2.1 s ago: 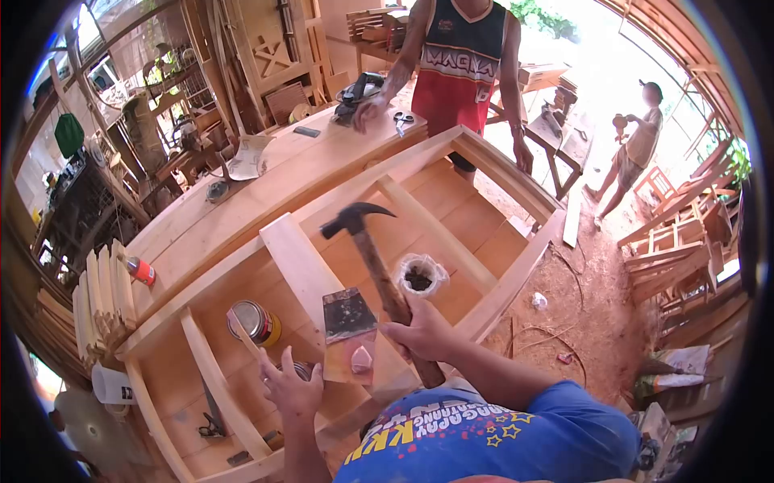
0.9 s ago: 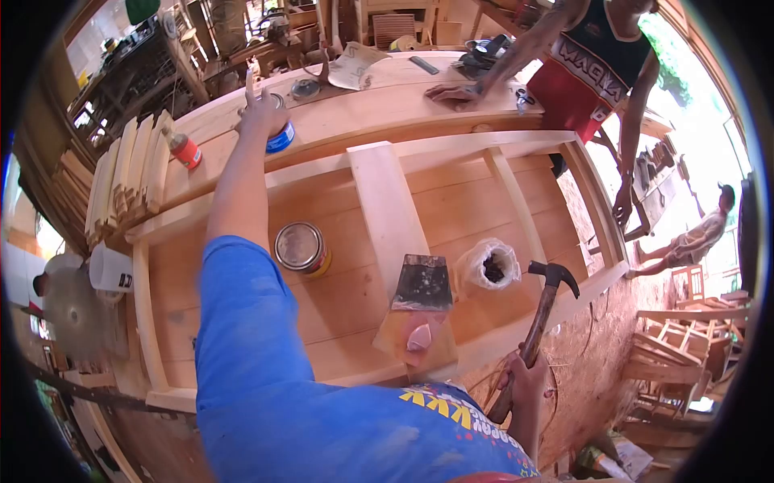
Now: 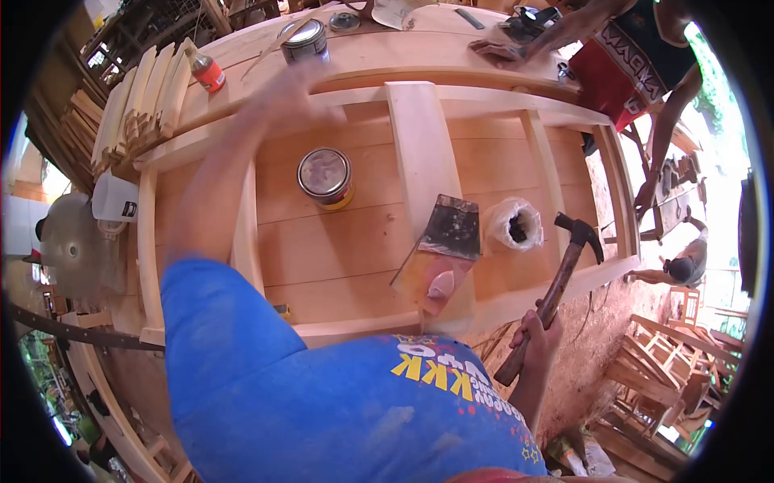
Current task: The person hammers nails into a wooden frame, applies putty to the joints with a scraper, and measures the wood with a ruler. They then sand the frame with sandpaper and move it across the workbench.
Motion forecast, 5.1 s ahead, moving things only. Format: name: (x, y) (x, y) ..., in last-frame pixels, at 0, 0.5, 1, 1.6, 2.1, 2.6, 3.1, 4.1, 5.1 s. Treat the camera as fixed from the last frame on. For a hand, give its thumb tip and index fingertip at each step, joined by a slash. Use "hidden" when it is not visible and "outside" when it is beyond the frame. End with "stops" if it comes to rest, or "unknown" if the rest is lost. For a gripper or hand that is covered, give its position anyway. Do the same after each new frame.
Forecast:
claw hammer with wooden handle: (551, 297) (559, 300) (562, 294) (361, 75) (289, 32) (298, 29) (298, 29) (298, 29) hidden
yellow-labelled tin can: (327, 179) (357, 90) (359, 36) stops
dark metal putty scraper: (452, 227) (452, 227) (452, 227) (452, 227) (458, 227) (565, 303) (571, 349) (595, 409) (631, 263)
small wooden board with pink putty: (433, 278) (433, 278) (433, 278) (433, 278) (433, 278) (444, 263) (482, 301) (639, 328) (630, 255)
left hand: (335, 118)/(343, 64) (351, 89)/(377, 45) (385, 42)/(393, 13) (396, 51)/(379, 40) (330, 26)/(331, 8) (412, 238)/(405, 245) (439, 288)/(441, 264) (635, 308)/(629, 297) (632, 252)/(617, 241)
right hand: (531, 312)/(537, 301) (535, 320)/(540, 311) (533, 320)/(542, 310) (486, 215)/(502, 189) (473, 222)/(482, 190) (571, 312)/(579, 293) (580, 360)/(589, 339) (611, 413)/(606, 404) (641, 270)/(641, 262)

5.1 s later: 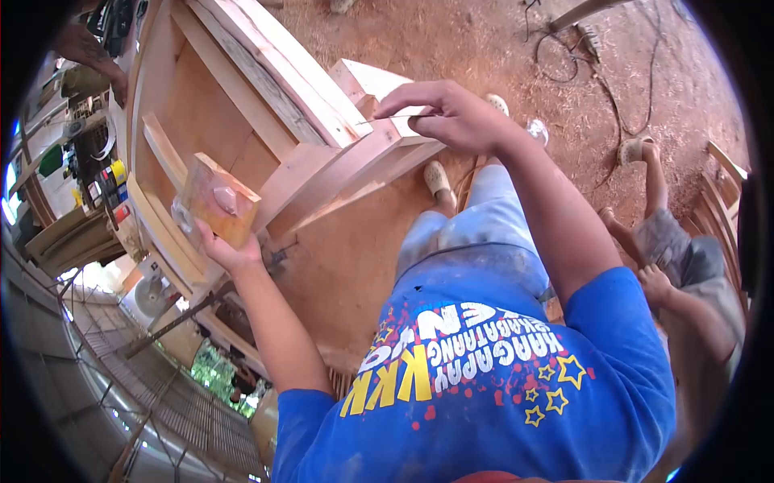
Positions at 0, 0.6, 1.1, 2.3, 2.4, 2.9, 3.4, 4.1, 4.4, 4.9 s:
dark metal putty scraper: (393, 117) (387, 193) (290, 278) (381, 156) (375, 157) (389, 147) (409, 149) (375, 148) (388, 132) (403, 132)
small wooden board with pink putty: (220, 200) (219, 203) (201, 313) (241, 189) (240, 189) (240, 186) (241, 184) (247, 191) (245, 189) (243, 183)
left hand: (195, 218)/(199, 194) (193, 220)/(197, 194) (188, 272)/(200, 243) (207, 199)/(217, 166) (207, 199)/(216, 166) (205, 198)/(214, 166) (206, 198)/(211, 171) (208, 201)/(211, 166) (208, 200)/(207, 167) (204, 197)/(214, 169)
right hand: (423, 128)/(379, 118) (408, 205)/(369, 203) (321, 317)/(276, 311) (384, 175)/(366, 153) (377, 179)/(359, 156) (400, 162)/(368, 147) (413, 166)/(399, 142) (392, 174)/(382, 155) (407, 150)/(383, 129) (423, 144)/(396, 130)

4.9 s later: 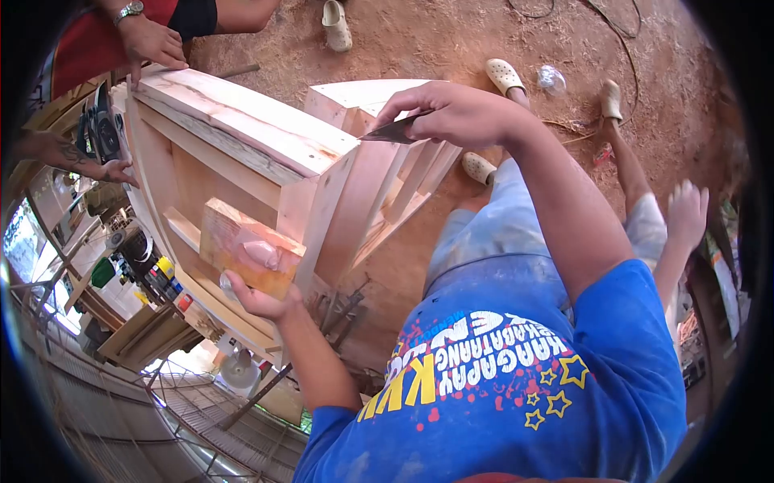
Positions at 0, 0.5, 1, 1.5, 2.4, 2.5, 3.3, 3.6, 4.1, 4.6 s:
dark metal putty scraper: (393, 130) (364, 156) (283, 199) (314, 218) (303, 216) (310, 217) (251, 217) (257, 221) (279, 208) (278, 196)
small wooden board with pink putty: (252, 249) (259, 247) (251, 252) (243, 266) (242, 269) (245, 262) (241, 260) (235, 250) stops
left hand: (223, 273)/(229, 242) (228, 274)/(236, 242) (231, 271)/(233, 251) (227, 275)/(238, 264) (226, 280)/(238, 263) (229, 273)/(243, 260) (231, 279)/(237, 258) (224, 278)/(228, 258) stops
right hand: (416, 133)/(381, 131) (386, 164)/(332, 158) (315, 201)/(290, 197) (318, 217)/(304, 211) (315, 218)/(298, 211) (326, 224)/(308, 213) (239, 203)/(258, 224) (245, 204)/(258, 223) (257, 196)/(278, 205) (256, 182)/(286, 198)

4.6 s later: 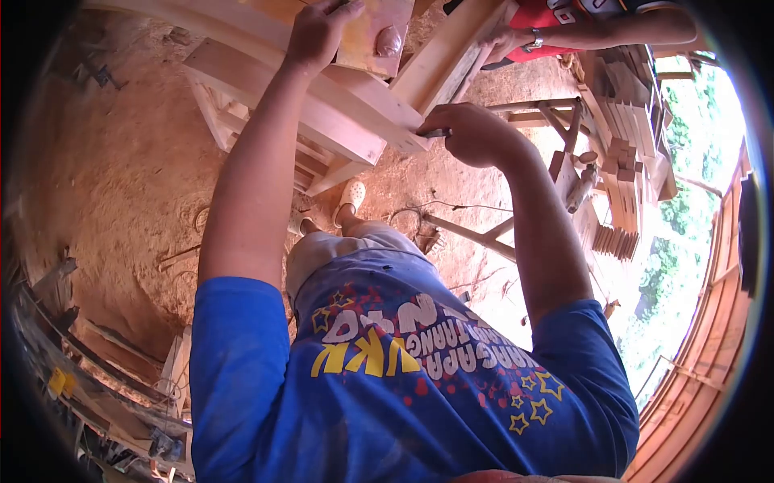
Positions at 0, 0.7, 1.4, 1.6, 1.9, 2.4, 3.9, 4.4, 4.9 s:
dark metal putty scraper: (433, 132) (483, 163) (561, 119) (576, 80) (556, 44) outside (520, 4) (528, 8) (535, 16)
small wooden board with pink putty: (375, 34) (363, 16) (341, 8) (340, 10) (324, 23) (297, 27) (312, 20) (373, 5) outside
left hand: (356, 4)/(359, 9) outside/(342, 2) outside outside (302, 6)/(291, 11) (286, 14)/(265, 27) (290, 12)/(281, 16) outside outside
right hand: (458, 137)/(424, 129) (487, 166)/(474, 157) (562, 121)/(551, 115) (577, 83)/(566, 73) (572, 13)/(563, 2) (536, 2)/outside (533, 8)/(514, 4) (538, 9)/(525, 5) (542, 18)/(528, 15)

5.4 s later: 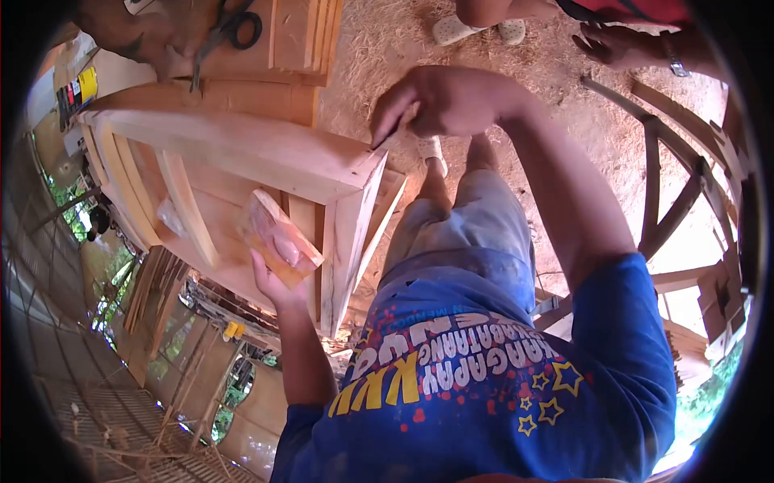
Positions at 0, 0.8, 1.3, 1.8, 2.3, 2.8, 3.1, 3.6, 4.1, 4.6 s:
dark metal putty scraper: (387, 133) (378, 139) (418, 164) (374, 255) (371, 136) (381, 152) (372, 152) (421, 212) (225, 133) outside
small wooden board with pink putty: (281, 237) (280, 238) (281, 236) (281, 235) (281, 234) (283, 239) (278, 238) (259, 264) (260, 254) (182, 129)
left hand: (250, 252)/(259, 227) (249, 251)/(259, 228) (248, 250)/(257, 228) (253, 251)/(262, 222) (252, 252)/(258, 228) (252, 255)/(265, 229) (254, 255)/(263, 235) (246, 270)/(255, 254) (249, 266)/(251, 246) (176, 146)/(198, 124)
right hand: (418, 132)/(380, 141) (401, 146)/(372, 166) (428, 174)/(409, 151) (416, 266)/(367, 252) (398, 131)/(363, 144) (405, 137)/(377, 157) (389, 153)/(363, 172) (434, 225)/(425, 183) (215, 140)/(180, 69) outside

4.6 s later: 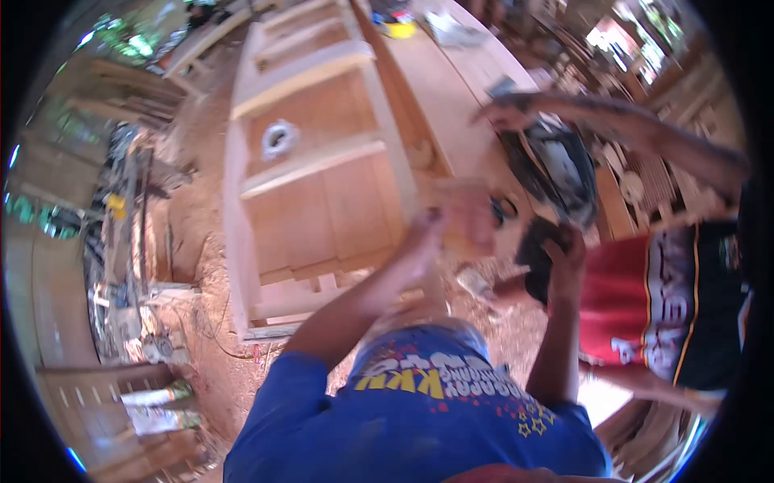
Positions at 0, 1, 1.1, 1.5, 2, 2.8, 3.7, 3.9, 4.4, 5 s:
dark metal putty scraper: (542, 245) (502, 272) (503, 280) (512, 280) (539, 298) (538, 314) (531, 321) (535, 340) (532, 355) (536, 251)
small wooden board with pink putty: (460, 217) (485, 206) stops
plastic bag of nails: (278, 139) (278, 139) (280, 136) (294, 116) (473, 119) stops
short wide wooden plank: (302, 76) (302, 76) (302, 76) (302, 76) (302, 76) (305, 75) (349, 49) (400, 38) (452, 69) (429, 58)
left hand: (446, 212)/(450, 217) (303, 135)/(281, 112) (287, 143)/(271, 119) (301, 124)/(290, 95) (476, 130)/(474, 92) (285, 76)/(291, 87) (323, 20)/(327, 26) (393, 13)/(387, 23) (461, 43)/(447, 49) (313, 214)/(313, 214)
right hand: (549, 244)/(561, 225) (511, 276)/(536, 253) (511, 288)/(538, 265) (520, 291)/(546, 268) (547, 307)/(567, 285) (542, 315)/(559, 303) (538, 324)/(552, 310) (541, 344)/(555, 332) (537, 359)/(552, 347) (548, 251)/(557, 232)

